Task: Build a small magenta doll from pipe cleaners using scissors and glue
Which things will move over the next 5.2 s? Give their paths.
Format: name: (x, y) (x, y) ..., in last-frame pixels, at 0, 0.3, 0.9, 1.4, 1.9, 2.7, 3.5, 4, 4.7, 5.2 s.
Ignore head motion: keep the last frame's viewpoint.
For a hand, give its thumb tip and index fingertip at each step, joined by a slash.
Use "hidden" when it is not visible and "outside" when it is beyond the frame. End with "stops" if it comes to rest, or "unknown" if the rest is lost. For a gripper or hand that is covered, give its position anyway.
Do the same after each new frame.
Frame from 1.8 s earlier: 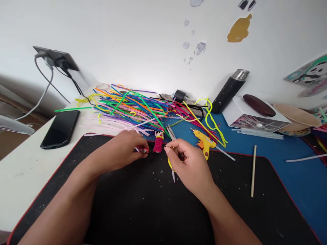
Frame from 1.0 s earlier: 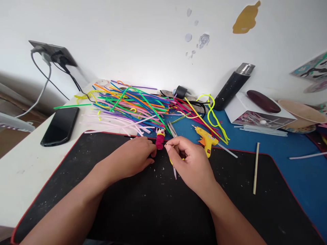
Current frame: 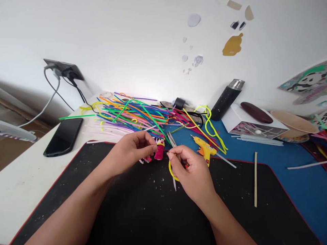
left hand: (162, 147)/(154, 149) (164, 147)/(160, 141) (165, 150)/(163, 140) (167, 153)/(164, 143) (165, 152)/(162, 144) (163, 157)/(162, 157) (163, 152)/(165, 152) stops

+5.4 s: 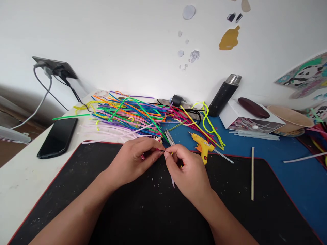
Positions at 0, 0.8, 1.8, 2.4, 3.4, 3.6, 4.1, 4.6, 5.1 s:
pink lighter: hidden hidden hidden hidden hidden hidden (143, 157) (148, 138) (158, 144)
left hand: (160, 151)/(164, 153) (161, 152)/(163, 151) (161, 151)/(162, 152) (162, 154)/(165, 150) (161, 152)/(164, 152) (158, 146)/(160, 142) (142, 158)/(145, 158) (153, 142)/(148, 142) (167, 148)/(161, 156)

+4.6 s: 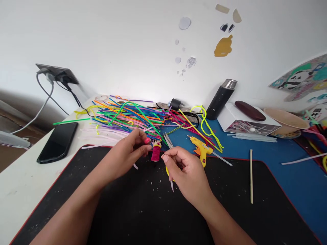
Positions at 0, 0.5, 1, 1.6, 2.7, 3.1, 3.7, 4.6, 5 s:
pink lighter: (147, 142) (157, 148) (156, 148) (155, 149) (153, 148) (155, 149) (156, 150) stops
left hand: (152, 146)/(147, 145) (165, 152)/(160, 159) (162, 145)/(155, 165) (161, 146)/(151, 166) (157, 140)/(151, 158) (158, 140)/(154, 161) (159, 145)/(156, 163) stops

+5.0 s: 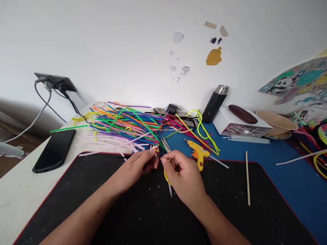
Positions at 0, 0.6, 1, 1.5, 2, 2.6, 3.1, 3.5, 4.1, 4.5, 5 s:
pink lighter: (154, 157) (148, 157) (146, 167) (146, 166) (148, 167) (146, 146) (150, 176) (151, 176) (160, 175) stops
tiny black pipe cleaner piece: (160, 157) (163, 155) (163, 155) (163, 155) (180, 142) (181, 140) (180, 136) (192, 131) (197, 135) (202, 134) (197, 136)
left hand: (157, 148)/(154, 168) (151, 159)/(148, 162) (143, 171)/(145, 170) (145, 169)/(145, 169) (148, 171)/(147, 172) (151, 144)/(149, 149) (152, 179)/(151, 181) (150, 180)/(152, 178) (144, 141)/(138, 150) (136, 135)/(132, 141) (157, 153)/(149, 151)
right hand: (164, 158)/(162, 165) (168, 156)/(167, 161) (167, 157)/(166, 162) (166, 157)/(165, 163) (179, 145)/(178, 150) (181, 141)/(179, 146) (180, 137)/(180, 143) (191, 130)/(192, 136) (198, 135)/(198, 139) (202, 135)/(202, 139) (199, 137)/(197, 141)

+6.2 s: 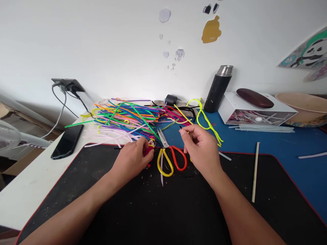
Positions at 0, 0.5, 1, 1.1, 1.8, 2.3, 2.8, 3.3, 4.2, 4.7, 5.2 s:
yellow hot glue gun: (193, 146) (193, 146) (193, 146) (193, 146) (190, 137) (193, 140) (178, 126) (165, 126) (141, 135) (131, 139) (134, 155)
tiny black pipe cleaner piece: (181, 127) (180, 128) (211, 115) (213, 114) (202, 119) (201, 120) (198, 121) (195, 124) (170, 136) (164, 146) (168, 147)
left hand: (150, 149)/(145, 151) (152, 149)/(143, 152) (183, 148)/(175, 144) (194, 150)/(185, 144) (202, 152)/(197, 149) (194, 149)/(193, 139) (184, 132)/(179, 118) (172, 133)/(170, 134) (147, 143)/(151, 145) (138, 148)/(143, 149) (139, 164)/(145, 166)
right hand: (181, 130)/(181, 135) (181, 131)/(180, 136) (213, 115)/(212, 120) (215, 115)/(213, 120) (203, 118)/(202, 123) (203, 119)/(201, 124) (200, 125)/(198, 128) (197, 126)/(194, 131) (169, 138)/(171, 144) (165, 148)/(165, 152) (170, 148)/(169, 149)

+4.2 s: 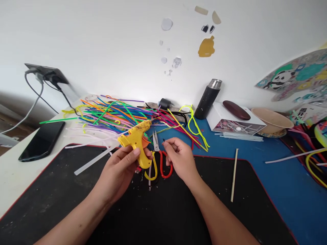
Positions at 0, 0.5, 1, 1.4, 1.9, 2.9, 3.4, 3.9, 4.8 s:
yellow hot glue gun: (136, 140) (125, 143) (127, 159) (138, 178) (116, 175) (119, 133) (120, 137) (113, 134) (112, 135)
tiny black pipe cleaner piece: (163, 141) (156, 150) (160, 150) (161, 149) (160, 150) (161, 147) (158, 149) (154, 152) (144, 158)
short pale pink pipe cleaner: (150, 173) (150, 173) (150, 173) (150, 173) (150, 173) (147, 158) (146, 157) (144, 159) (142, 163)
left hand: (144, 148)/(145, 150) (134, 153)/(137, 153) (133, 169)/(138, 170) (142, 191)/(145, 186) (124, 189)/(126, 184) (127, 132)/(129, 139) (130, 137)/(137, 140) (121, 133)/(129, 137) (119, 133)/(131, 137)
right hand: (163, 142)/(164, 148) (157, 152)/(157, 156) (162, 152)/(161, 153) (163, 151)/(161, 153) (163, 151)/(161, 153) (163, 149)/(162, 152) (161, 150)/(159, 153) (157, 153)/(154, 156) (146, 160)/(143, 162)

